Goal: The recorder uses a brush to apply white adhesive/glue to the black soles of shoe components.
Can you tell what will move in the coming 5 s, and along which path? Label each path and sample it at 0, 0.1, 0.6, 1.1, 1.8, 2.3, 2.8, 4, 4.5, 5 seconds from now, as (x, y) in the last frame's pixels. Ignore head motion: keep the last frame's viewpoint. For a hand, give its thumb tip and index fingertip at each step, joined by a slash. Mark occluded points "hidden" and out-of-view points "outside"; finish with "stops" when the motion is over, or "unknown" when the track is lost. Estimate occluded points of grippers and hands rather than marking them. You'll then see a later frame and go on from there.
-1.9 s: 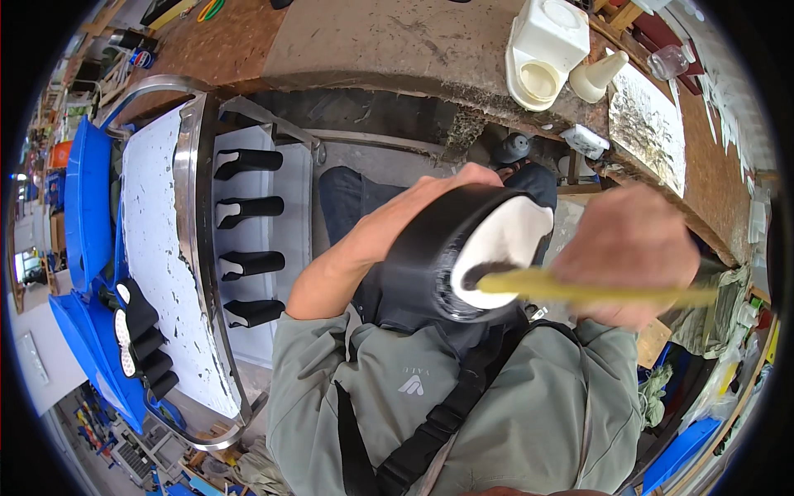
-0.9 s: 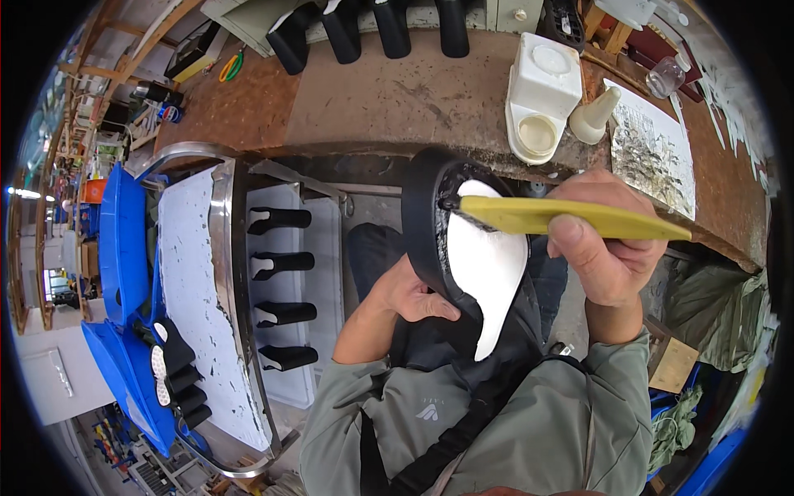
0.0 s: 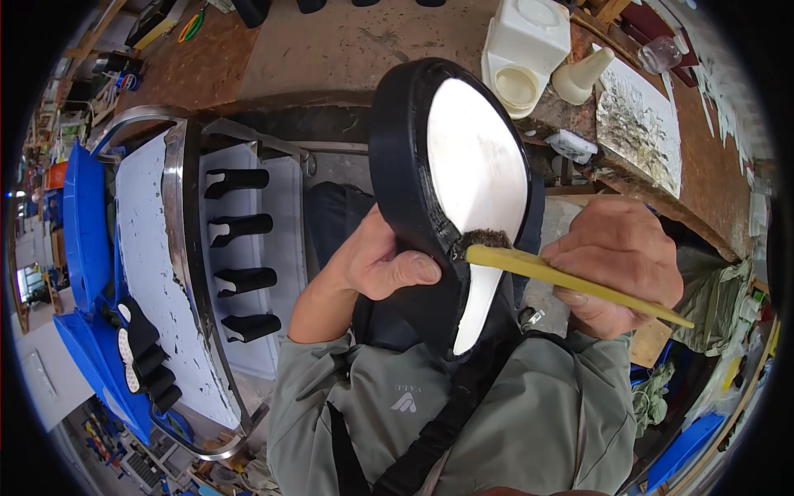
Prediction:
yellow glue brush: (573, 283) (573, 290) (553, 316) (556, 407) (686, 155) (484, 180) (466, 162) (522, 65) (377, 122) (360, 129)
black wedge sole with white base: (453, 198) (450, 196) (392, 171) (380, 160) (402, 207) (395, 108) outside hidden hidden hidden
left hand: (436, 276)/(462, 205) (430, 270)/(462, 206) (411, 236)/(416, 161) (336, 228)/(380, 99) (416, 268)/(442, 197) (361, 86)/(421, 83) (381, 68)/(343, 22) (148, 92)/(117, 101) (148, 330)/(137, 348) (142, 328)/(139, 345)
right hand: (550, 309)/(562, 256) (553, 303)/(563, 260) (559, 345)/(552, 309) (558, 405)/(549, 401) (641, 202)/(604, 123) (473, 157)/(459, 174) (431, 157)/(425, 161) (527, 44)/(512, 54) (359, 101)/(366, 114) (338, 116)/(349, 125)

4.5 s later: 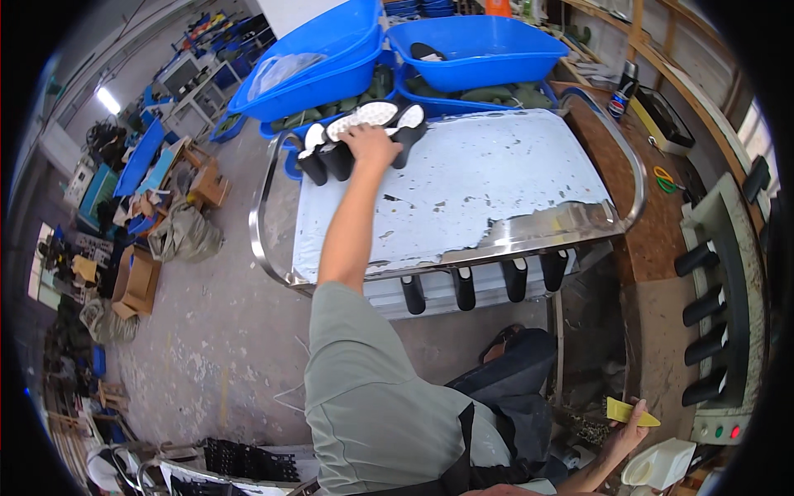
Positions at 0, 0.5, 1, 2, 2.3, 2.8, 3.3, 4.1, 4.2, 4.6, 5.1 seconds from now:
yellow glue brush: (630, 413) (626, 403) (626, 413) (615, 443) (611, 482) outside (632, 484) outside outside outside outside
black wedge sole with white base: (361, 120) (361, 120) (361, 120) (624, 374) (638, 420) (604, 437) (588, 443) (591, 466) (587, 468) (600, 479) (606, 480)
black wedge sole with white base: (407, 130) (407, 129) (537, 228) stops
black wedge sole with white base: (365, 154) (366, 159) (479, 200) stops
left hand: (398, 151)/(370, 129) (404, 147)/(378, 135) (470, 146)/(424, 123) (619, 364)/(628, 385) (620, 408)/(648, 371) (619, 424)/(622, 419) (593, 437)/(622, 418) (588, 466)/(623, 455) (584, 466)/(621, 460) (600, 471)/(633, 465) (609, 468)/(630, 463)
right hand: (644, 403)/(632, 402) (636, 391)/(626, 391) (637, 402)/(626, 401) (630, 434)/(610, 418) (615, 470)/(617, 457) (635, 494)/(636, 489) (634, 478)/(636, 476) outside/(660, 495) outside outside outside

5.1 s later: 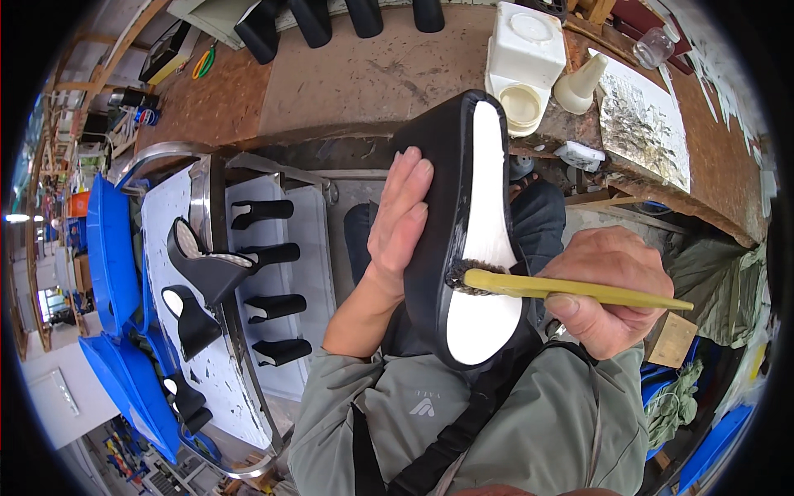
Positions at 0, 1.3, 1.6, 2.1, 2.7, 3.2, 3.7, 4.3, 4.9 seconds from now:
yellow glue brush: (571, 290) (563, 363) (606, 332) (634, 241) (566, 196) (574, 270) (564, 337) (563, 382) (608, 320)
black wedge sole with white base: (465, 233) (483, 286) (487, 290) (432, 188) (445, 223) (450, 219) (416, 195) (372, 169) (391, 165)
left hand: (455, 214)/(421, 208) (486, 277)/(505, 214) (499, 291)/(520, 234) (442, 248)/(453, 170) (435, 301)/(465, 217) (438, 295)/(463, 219) (432, 249)/(430, 167) (350, 227)/(332, 144) (321, 182)/(373, 102)
right hand: (545, 295)/(551, 274) (546, 364)/(541, 343) (601, 368)/(584, 330) (648, 261)/(632, 233) (535, 205)/(541, 174) (543, 281)/(548, 244) (575, 381)/(563, 331) (568, 374)/(561, 374) (618, 342)/(610, 328)

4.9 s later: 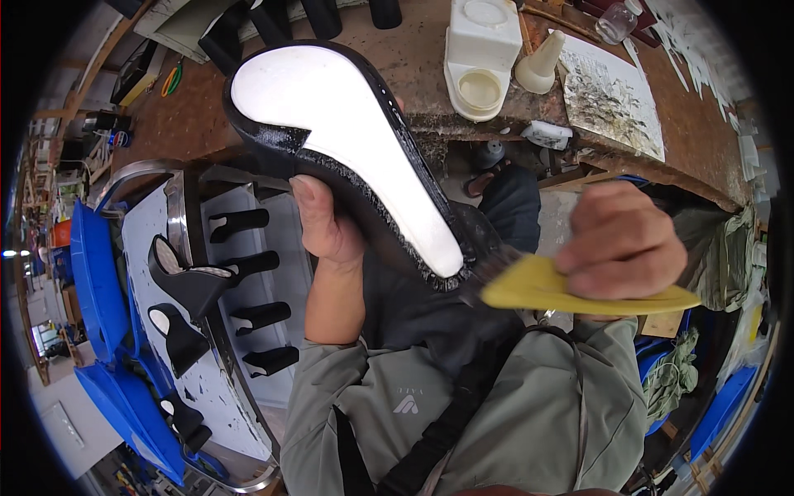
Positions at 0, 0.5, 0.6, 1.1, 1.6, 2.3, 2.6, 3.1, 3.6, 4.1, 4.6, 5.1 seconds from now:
yellow glue brush: (583, 290) (562, 153) (553, 61) (447, 193) (446, 174) (572, 27) (528, 62) (420, 160) (362, 236) (513, 152) (514, 102) (513, 104)
black wedge sole with white base: (347, 159) (394, 197) (396, 194) (379, 122) (260, 34) hidden hidden hidden hidden hidden hidden hidden
black wedge sole with white base: (189, 279) (189, 279) (189, 279) (189, 279) (189, 279) (189, 279) (189, 279) (189, 279) (194, 238) (331, 164) (386, 176) (416, 186)
left hand: (279, 182)/(327, 99) (358, 179)/(392, 151) (372, 193)/(393, 144) (336, 101)/(392, 90) (300, 99)/(260, 84) unknown
right hand: (597, 312)/(586, 298) (539, 168)/(514, 149) (498, 102)/(479, 45) (426, 171)/(426, 192) (414, 177)/(404, 174) (536, 3)/(520, 8) (519, 38)/(517, 59) (413, 139)/(407, 148) (331, 207)/(334, 235) (505, 126)/(497, 135) (503, 101)/(503, 96) (504, 102)/(501, 101)

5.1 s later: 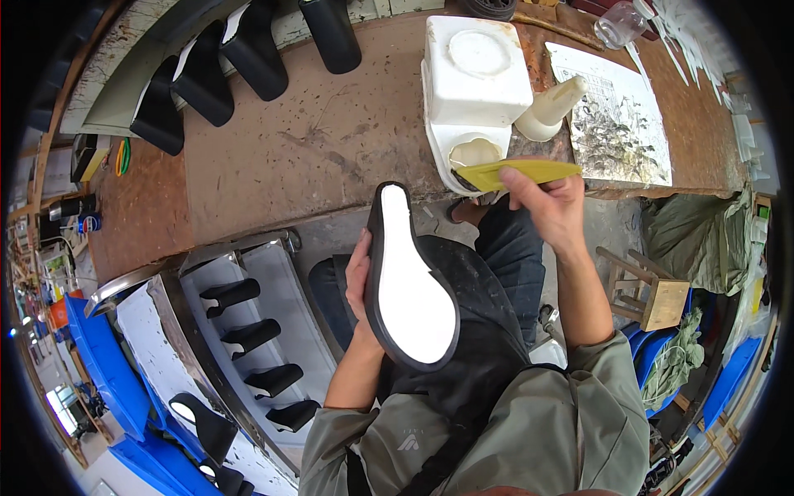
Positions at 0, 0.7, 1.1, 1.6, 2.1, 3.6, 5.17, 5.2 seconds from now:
yellow glue brush: (516, 174) (558, 374) (531, 457) (505, 484) (512, 486) (502, 447) outside outside
black wedge sole with white base: (411, 278) (423, 354) (422, 366) (422, 367) (428, 378) (396, 347) (461, 416) (461, 413)
left hand: (417, 263)/(367, 240) (422, 343)/(388, 332) (408, 376)/(374, 383) (392, 357)/(349, 351) (410, 357)/(371, 397) (374, 351)/(334, 356) (470, 434)/(489, 384) (471, 434)/(491, 381)
right hand: (506, 174)/(501, 168) (543, 385)/(545, 351) (509, 472)/(521, 442) (489, 484)/(495, 477) (500, 483)/(502, 478) (488, 460)/(496, 423) outside outside

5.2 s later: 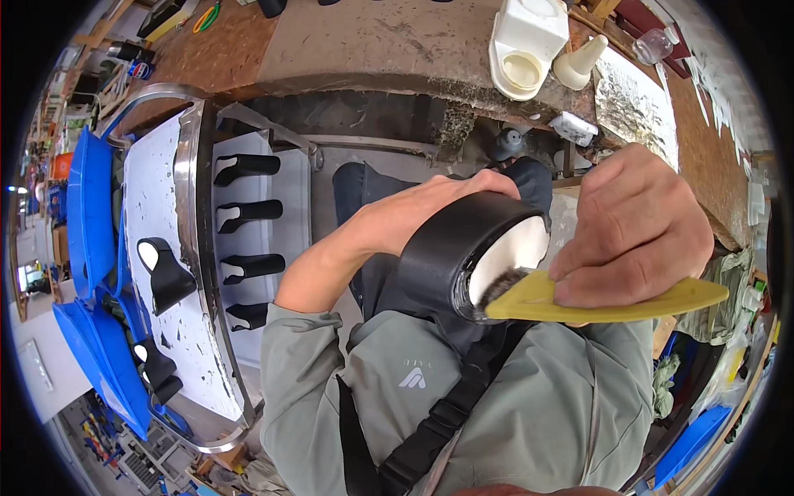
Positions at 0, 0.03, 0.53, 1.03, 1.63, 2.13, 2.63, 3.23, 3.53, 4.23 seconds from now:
yellow glue brush: (603, 298) (607, 294) (617, 142) (598, 131) (594, 217) (602, 212) (584, 340) (628, 45) (591, 199) (453, 139)
black wedge sole with white base: (474, 257) (474, 255) (422, 141) (465, 166) (470, 156) (416, 118) (422, 107) (439, 156) (408, 114) (308, 11)
left hand: (487, 266)/(517, 197) (487, 268)/(517, 199) (414, 176)/(442, 100) (451, 251)/(464, 212) (459, 231)/(487, 176) (414, 178)/(407, 81) (363, 116)/(424, 48) (425, 203)/(443, 125) (374, 129)/(429, 84) (336, 58)/(298, 45)
right hand: (593, 315)/(579, 280) (597, 316)/(581, 283) (626, 138)/(611, 125) (586, 141)/(575, 112) (572, 233)/(573, 196) (595, 213)/(595, 199) (589, 344)/(580, 335) (596, 60)/(566, 28) (578, 201)/(573, 190) (420, 137)/(418, 138)

